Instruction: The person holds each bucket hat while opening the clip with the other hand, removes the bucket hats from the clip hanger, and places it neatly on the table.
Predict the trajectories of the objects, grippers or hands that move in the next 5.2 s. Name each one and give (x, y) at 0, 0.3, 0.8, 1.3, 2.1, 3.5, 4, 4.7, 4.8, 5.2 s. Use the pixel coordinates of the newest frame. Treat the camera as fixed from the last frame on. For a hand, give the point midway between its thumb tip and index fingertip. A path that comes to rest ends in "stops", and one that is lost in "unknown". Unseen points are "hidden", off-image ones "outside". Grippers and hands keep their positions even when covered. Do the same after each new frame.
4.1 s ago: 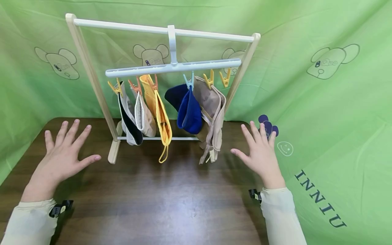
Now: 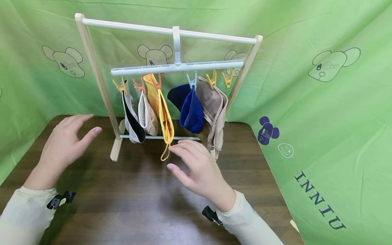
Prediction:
left hand: (107, 122) (107, 115) (112, 109) (118, 98) (126, 86) (133, 84) stops
right hand: (179, 157) (164, 162) (152, 163) (144, 165) (152, 153) (148, 146) (148, 142) (142, 132) stops

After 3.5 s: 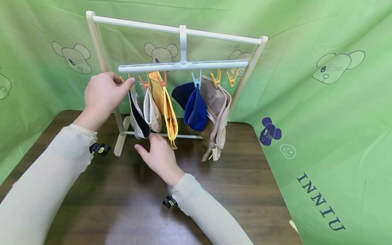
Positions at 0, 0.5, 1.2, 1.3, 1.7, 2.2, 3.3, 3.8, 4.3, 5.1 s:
right hand: (152, 142) (152, 139) (147, 128) (146, 127) (145, 126) (142, 124) (145, 120) (148, 120) stops

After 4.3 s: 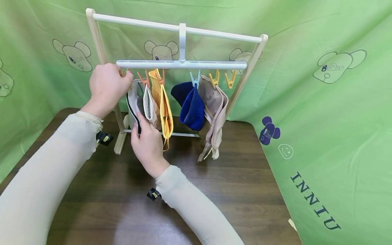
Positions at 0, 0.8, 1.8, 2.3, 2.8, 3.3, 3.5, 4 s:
gray bucket hat with black lining: (135, 109) (134, 110) (131, 122) stops

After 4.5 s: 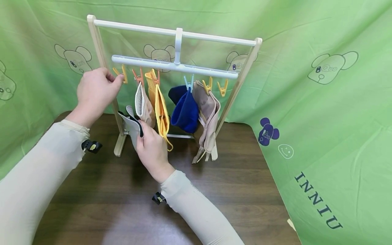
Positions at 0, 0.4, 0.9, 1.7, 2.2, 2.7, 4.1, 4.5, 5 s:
gray bucket hat with black lining: (131, 126) (131, 127) (132, 127) (133, 129) (135, 132) (133, 135) (110, 144) (106, 140) (97, 138)
left hand: (129, 79) (123, 81) (121, 89) (103, 104) (85, 114) (78, 127) (60, 132) (59, 130) (58, 121)
right hand: (150, 127) (151, 128) (151, 128) (152, 130) (154, 132) (153, 134) (134, 137) (126, 136) (116, 138)

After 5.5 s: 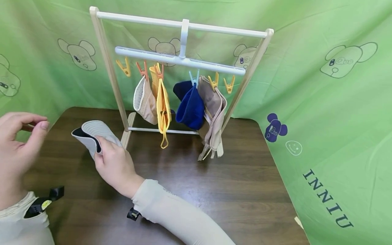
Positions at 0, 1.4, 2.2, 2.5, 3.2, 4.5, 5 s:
gray bucket hat with black lining: (95, 137) (102, 153) (95, 159) (93, 161) (89, 163) stops
right hand: (108, 144) (92, 171) (96, 189) (95, 187) (98, 179) (111, 173) (116, 168)

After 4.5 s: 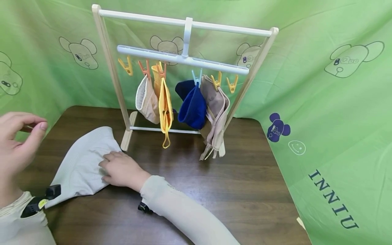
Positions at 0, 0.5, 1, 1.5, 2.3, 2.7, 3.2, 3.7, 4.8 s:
left hand: (54, 123) (59, 122) (70, 124) (86, 126) (92, 128) (109, 128) (124, 109) (135, 93) (154, 76)
right hand: (113, 172) (117, 167) (124, 160) (139, 144) (158, 128) (161, 126) (163, 124) stops

